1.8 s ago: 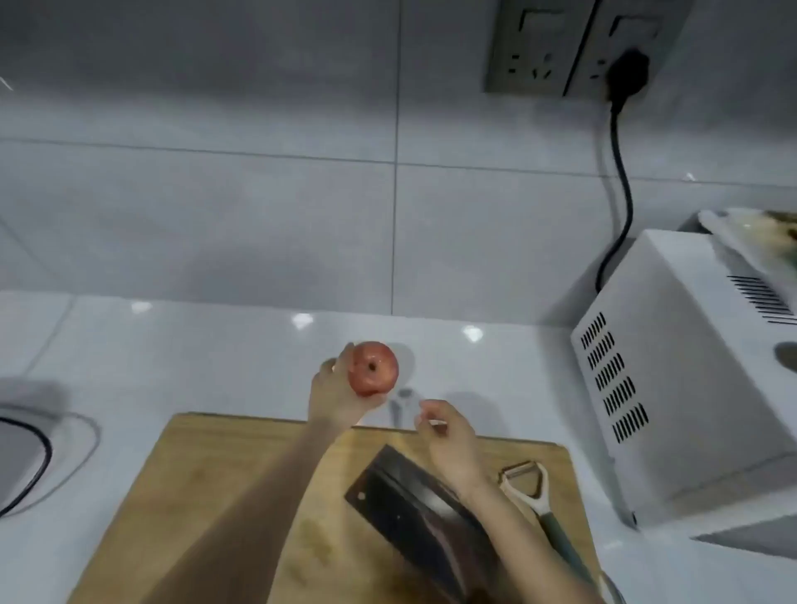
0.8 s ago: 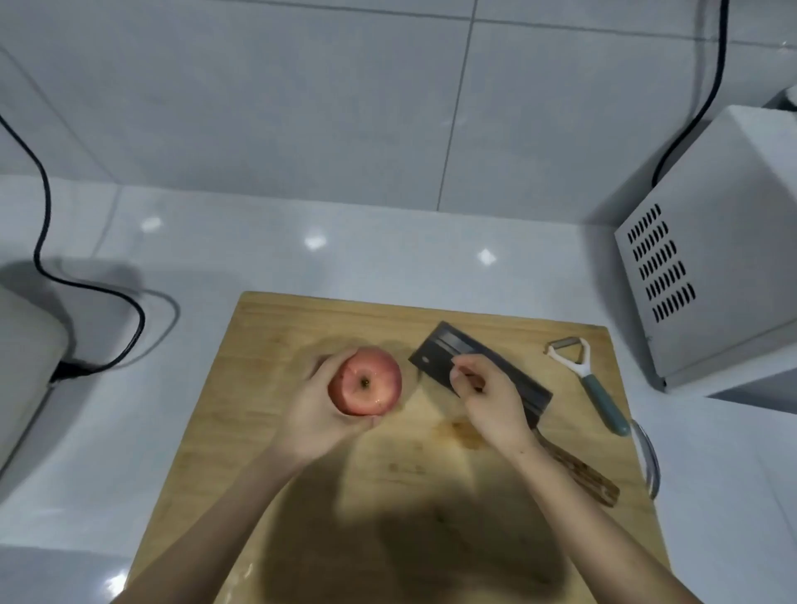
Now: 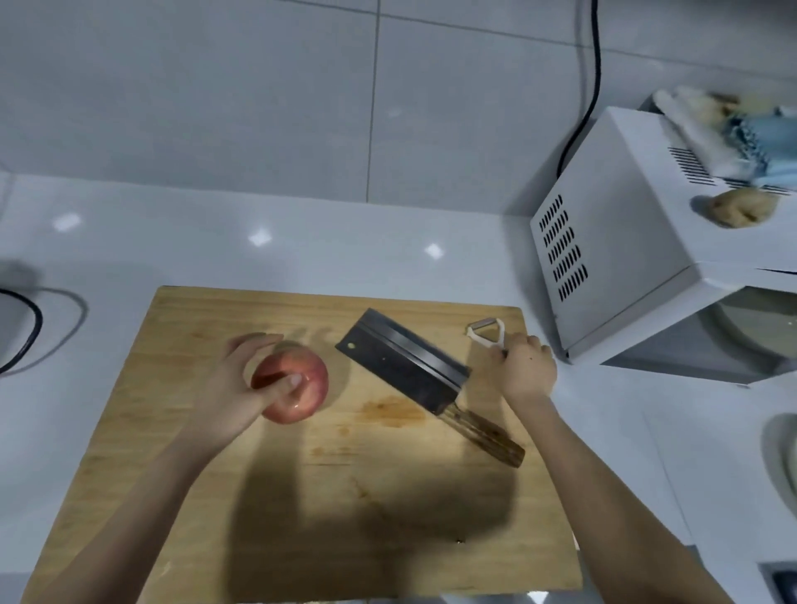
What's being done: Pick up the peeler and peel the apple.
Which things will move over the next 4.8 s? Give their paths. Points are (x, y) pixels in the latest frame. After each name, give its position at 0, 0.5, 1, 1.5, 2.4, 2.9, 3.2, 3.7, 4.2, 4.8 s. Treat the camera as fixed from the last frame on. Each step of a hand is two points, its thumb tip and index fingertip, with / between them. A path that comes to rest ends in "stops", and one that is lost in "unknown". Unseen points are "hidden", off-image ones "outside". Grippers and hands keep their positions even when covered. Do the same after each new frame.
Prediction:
red apple: (290, 384) (294, 382) (289, 385) (272, 390) (288, 386) (319, 399) (295, 410) (118, 548) outside outside
white peeler with teal handle: (503, 352) (436, 309) (347, 353) (312, 355) (350, 369) (369, 403) (352, 410) (210, 491) outside outside
left hand: (302, 379)/(288, 336) (291, 365)/(281, 337) (272, 451)/(272, 349) (275, 371)/(272, 370) (278, 354)/(296, 352) (330, 373)/(327, 366) (301, 378)/(305, 378) (68, 567)/(165, 479) outside outside
right hand: (504, 349)/(512, 348) (426, 304)/(430, 303) (320, 352)/(328, 350) (280, 356)/(290, 352) (328, 368)/(330, 371) (358, 377)/(350, 390) (339, 386)/(332, 396) (173, 493)/(186, 478) outside (79, 591)/outside

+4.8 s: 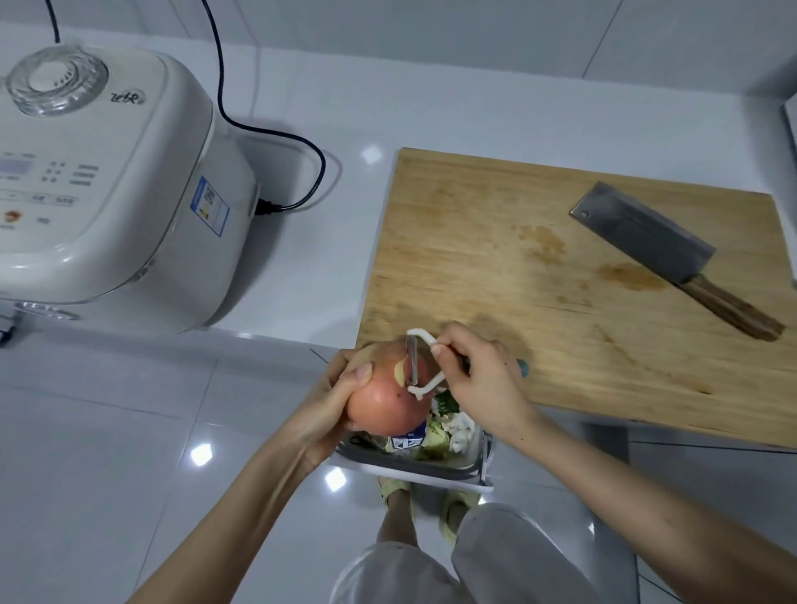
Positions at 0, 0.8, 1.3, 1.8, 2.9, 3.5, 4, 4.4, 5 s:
red apple: (389, 390) (382, 370) (372, 380) (362, 384) (380, 393) (367, 388) (379, 404) (370, 393) (362, 382)
white peeler with teal handle: (458, 365) (489, 410) (462, 403) (451, 410) (477, 382) (473, 396) (463, 384) (467, 405) (472, 423)
left hand: (381, 368)/(381, 359) (359, 358)/(371, 344) (368, 382)/(358, 355) (359, 383)/(347, 356) (354, 351)/(383, 367) (346, 350)/(377, 369) (370, 357)/(394, 379) (350, 354)/(389, 383) (355, 344)/(371, 364)
right hand: (436, 345)/(436, 358) (457, 393)/(457, 410) (438, 373)/(442, 394) (424, 382)/(432, 400) (462, 382)/(454, 387) (450, 378)/(451, 398) (435, 362)/(445, 381) (446, 396)/(449, 407) (456, 407)/(444, 421)

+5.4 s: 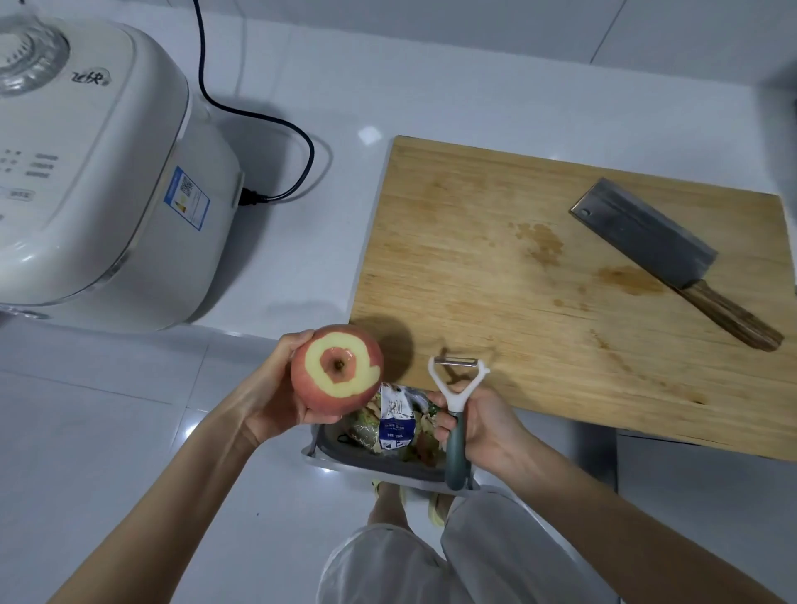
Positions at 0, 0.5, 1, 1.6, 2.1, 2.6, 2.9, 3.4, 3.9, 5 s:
red apple: (336, 370) (350, 370) (365, 383) (353, 400) (342, 397) (349, 405) (345, 411) (343, 415) (349, 422) (351, 416)
white peeler with teal handle: (457, 411) (439, 383) (437, 389) (439, 373) (452, 411) (428, 393) (429, 388) (432, 406) (422, 403) (436, 435)
left hand: (320, 334)/(351, 352) (336, 331)/(367, 362) (372, 372)/(371, 358) (362, 387)/(370, 375) (342, 396)/(358, 380) (359, 395)/(373, 379) (347, 403)/(370, 383) (323, 431)/(360, 404) (354, 408)/(371, 396) (361, 411)/(370, 380)
right hand: (445, 393)/(439, 390) (418, 348)/(399, 369) (416, 361)/(405, 391) (401, 356)/(386, 344) (414, 398)/(424, 422) (386, 374)/(384, 380) (398, 367)/(392, 370) (411, 396)/(405, 415) (379, 384)/(377, 386) (404, 401)/(412, 418)

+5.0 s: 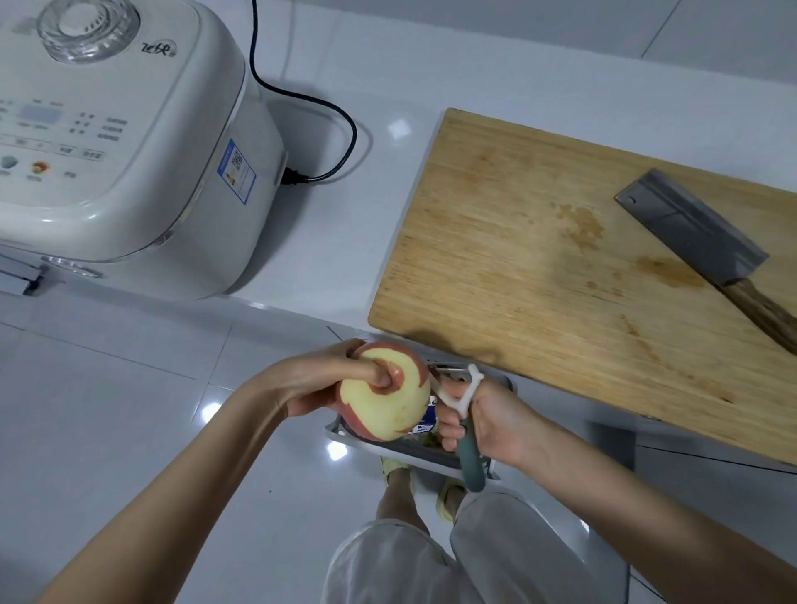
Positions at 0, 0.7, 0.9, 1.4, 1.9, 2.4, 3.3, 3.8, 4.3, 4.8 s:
red apple: (384, 391) (379, 357) (377, 366) (372, 392) (369, 384) (374, 398) (372, 386) (371, 379) (377, 379) (369, 388)
white peeler with teal handle: (464, 417) (452, 384) (453, 371) (458, 371) (465, 394) (449, 384) (468, 427) (476, 420) (465, 362) (458, 361)
left hand: (397, 384)/(402, 360) (390, 340)/(391, 336) (391, 347)/(388, 348) (377, 374)/(392, 373) (363, 368)/(385, 362) (388, 380)/(389, 379) (377, 372)/(391, 363) (380, 358)/(385, 362) (389, 370)/(393, 358) (371, 396)/(388, 378)
right hand: (433, 382)/(442, 398) (439, 354)/(425, 383) (415, 346)/(409, 350) (424, 350)/(415, 347) (438, 382)/(431, 393) (407, 367)/(400, 367) (440, 403)/(433, 420) (442, 396)/(434, 432) (426, 342)/(426, 352) (426, 341)/(423, 346)

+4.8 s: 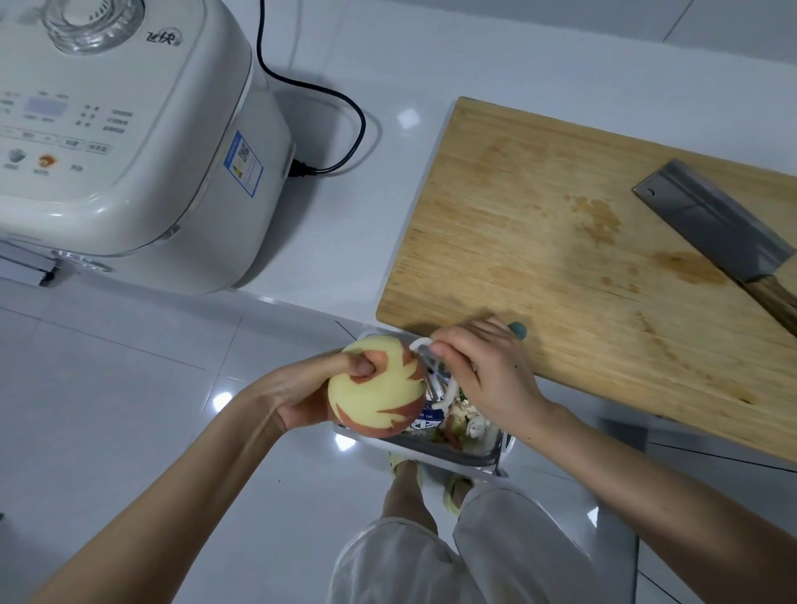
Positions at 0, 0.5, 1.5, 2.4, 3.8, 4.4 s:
red apple: (377, 386) (378, 376) (382, 370) (387, 380) (381, 380) (382, 401)
white peeler with teal handle: (468, 359) (473, 409) (476, 375) (485, 372) (477, 380) (465, 368)
left hand: (379, 395)/(396, 375) (385, 374)/(397, 352) (376, 374)/(401, 356) (386, 377)/(405, 372) (383, 372)/(393, 365) (380, 398)/(400, 390)
right hand: (436, 338)/(432, 343) (446, 377)/(444, 405) (449, 356)/(445, 374) (456, 339)/(451, 349) (449, 346)/(444, 371) (429, 349)/(412, 345)

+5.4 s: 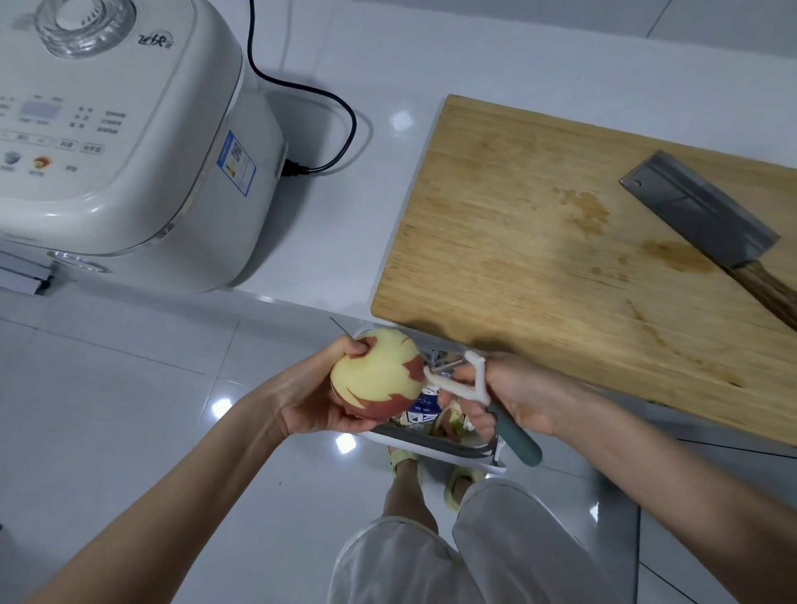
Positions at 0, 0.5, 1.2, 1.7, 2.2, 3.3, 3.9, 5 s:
red apple: (377, 374) (382, 373) (381, 360) (378, 367) (388, 355) (379, 359) (385, 344) (379, 355)
white peeler with teal handle: (486, 400) (471, 354) (478, 420) (465, 364) (477, 376) (449, 333) (466, 340) (469, 339)
left hand: (380, 364)/(393, 376) (380, 363)/(402, 374) (374, 351)/(401, 367) (378, 354)/(395, 373) (369, 353)/(409, 357) (381, 347)/(393, 337) (380, 334)/(410, 329) (375, 320)/(401, 344)
right hand: (445, 371)/(440, 400) (434, 328)/(433, 341) (444, 400)/(443, 434) (427, 332)/(437, 362) (449, 359)/(446, 374) (400, 310)/(415, 324) (436, 307)/(422, 336) (428, 307)/(423, 314)

